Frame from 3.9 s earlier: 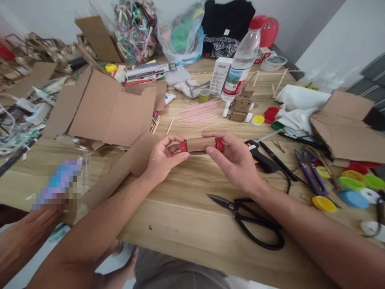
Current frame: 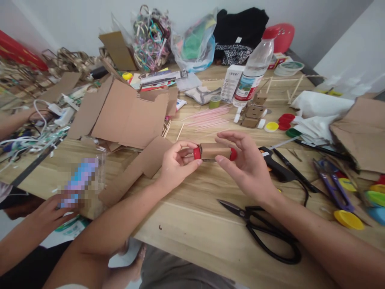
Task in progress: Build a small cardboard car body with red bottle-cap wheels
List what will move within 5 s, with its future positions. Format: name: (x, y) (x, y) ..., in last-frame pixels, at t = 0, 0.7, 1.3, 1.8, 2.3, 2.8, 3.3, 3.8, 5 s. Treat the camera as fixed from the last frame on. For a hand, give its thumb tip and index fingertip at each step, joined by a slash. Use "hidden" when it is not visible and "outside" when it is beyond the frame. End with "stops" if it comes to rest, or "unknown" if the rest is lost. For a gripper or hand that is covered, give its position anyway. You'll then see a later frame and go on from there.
small cardboard car body with red bottle-cap wheels: (215, 152) (212, 157) (202, 156) (205, 157) (205, 154) (202, 154) (207, 151) stops
left hand: (205, 161)/(194, 151) (199, 155)/(194, 146) (190, 150)/(191, 143) (191, 151)/(191, 147) (193, 149)/(193, 144) (193, 150)/(197, 145) (207, 165)/(206, 151) (197, 157)/(204, 155) (197, 159)/(200, 154)
right hand: (215, 155)/(219, 136) (235, 138)/(234, 124) (214, 174)/(201, 143) (212, 169)/(203, 150) (208, 165)/(206, 148) (205, 163)/(205, 152) (207, 156)/(211, 147) (205, 157)/(210, 149) (212, 154)/(206, 149)

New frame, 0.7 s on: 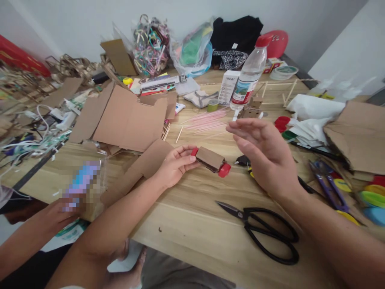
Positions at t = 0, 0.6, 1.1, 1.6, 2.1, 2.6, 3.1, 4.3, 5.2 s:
small cardboard car body with red bottle-cap wheels: (210, 159) (200, 158) (203, 159) (203, 156) (200, 157) (205, 153) (203, 153) (203, 154) (208, 158)
left hand: (198, 158)/(193, 149) (189, 152)/(189, 146) (189, 154)/(189, 150) (191, 152)/(192, 146) (191, 152)/(195, 148) (205, 167)/(204, 154) (195, 160)/(202, 157) (196, 161)/(198, 156) (197, 164)/(199, 159)
right hand: (230, 141)/(230, 127) (211, 176)/(199, 146) (209, 171)/(201, 152) (205, 167)/(203, 151) (203, 165)/(203, 154) (205, 158)/(209, 149) (203, 160)/(208, 151) (209, 156)/(204, 152) (207, 158)/(204, 156)

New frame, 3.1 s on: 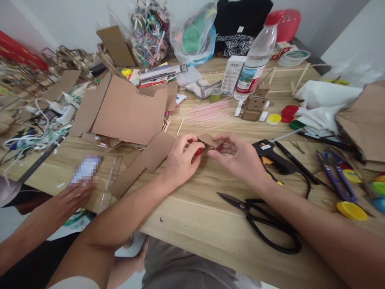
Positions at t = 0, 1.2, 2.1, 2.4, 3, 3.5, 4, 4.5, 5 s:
small cardboard car body with red bottle-cap wheels: (205, 144) (205, 146) (210, 149) (209, 149) (210, 150) (209, 151) (209, 150) (207, 148) (203, 154)
left hand: (197, 151)/(204, 149) (197, 153)/(200, 148) (199, 156)/(201, 151) (199, 156)/(201, 152) (199, 156)/(202, 150) (207, 159)/(203, 136) (203, 158)/(203, 141) (200, 156)/(199, 140) (209, 165)/(204, 140)
right hand: (205, 151)/(210, 143) (211, 147)/(206, 143) (208, 149)/(206, 147) (208, 148)/(206, 146) (207, 151)/(205, 147) (207, 154)/(204, 150) (217, 163)/(209, 135) (215, 155)/(207, 132) (213, 160)/(196, 139)

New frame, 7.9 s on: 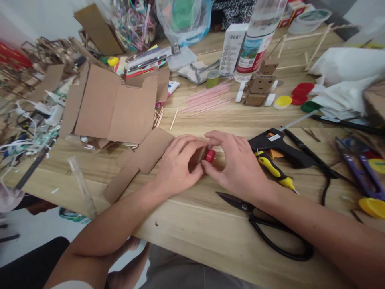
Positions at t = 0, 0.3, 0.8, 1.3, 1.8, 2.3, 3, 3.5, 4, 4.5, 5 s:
small cardboard car body with red bottle-cap wheels: (200, 156) (199, 155) (198, 153) (198, 154) (197, 154) (198, 155) (192, 148) (192, 149) (194, 151) (185, 141) (182, 139)
left hand: (196, 159)/(208, 147) (195, 158)/(207, 146) (194, 155)/(204, 144) (198, 155)/(206, 147) (199, 156)/(206, 149) (199, 156)/(207, 148) (195, 150)/(199, 142) (195, 152)/(197, 144) (199, 158)/(198, 145) (182, 137)/(180, 128) (180, 135)/(183, 133)
right hand: (207, 158)/(199, 140) (206, 158)/(198, 136) (207, 157)/(198, 134) (208, 155)/(204, 131) (216, 138)/(213, 129) (216, 134)/(216, 129) (227, 125)/(221, 126) (222, 130)/(227, 112) (213, 136)/(217, 123) (213, 159)/(194, 134) (208, 171)/(172, 162)

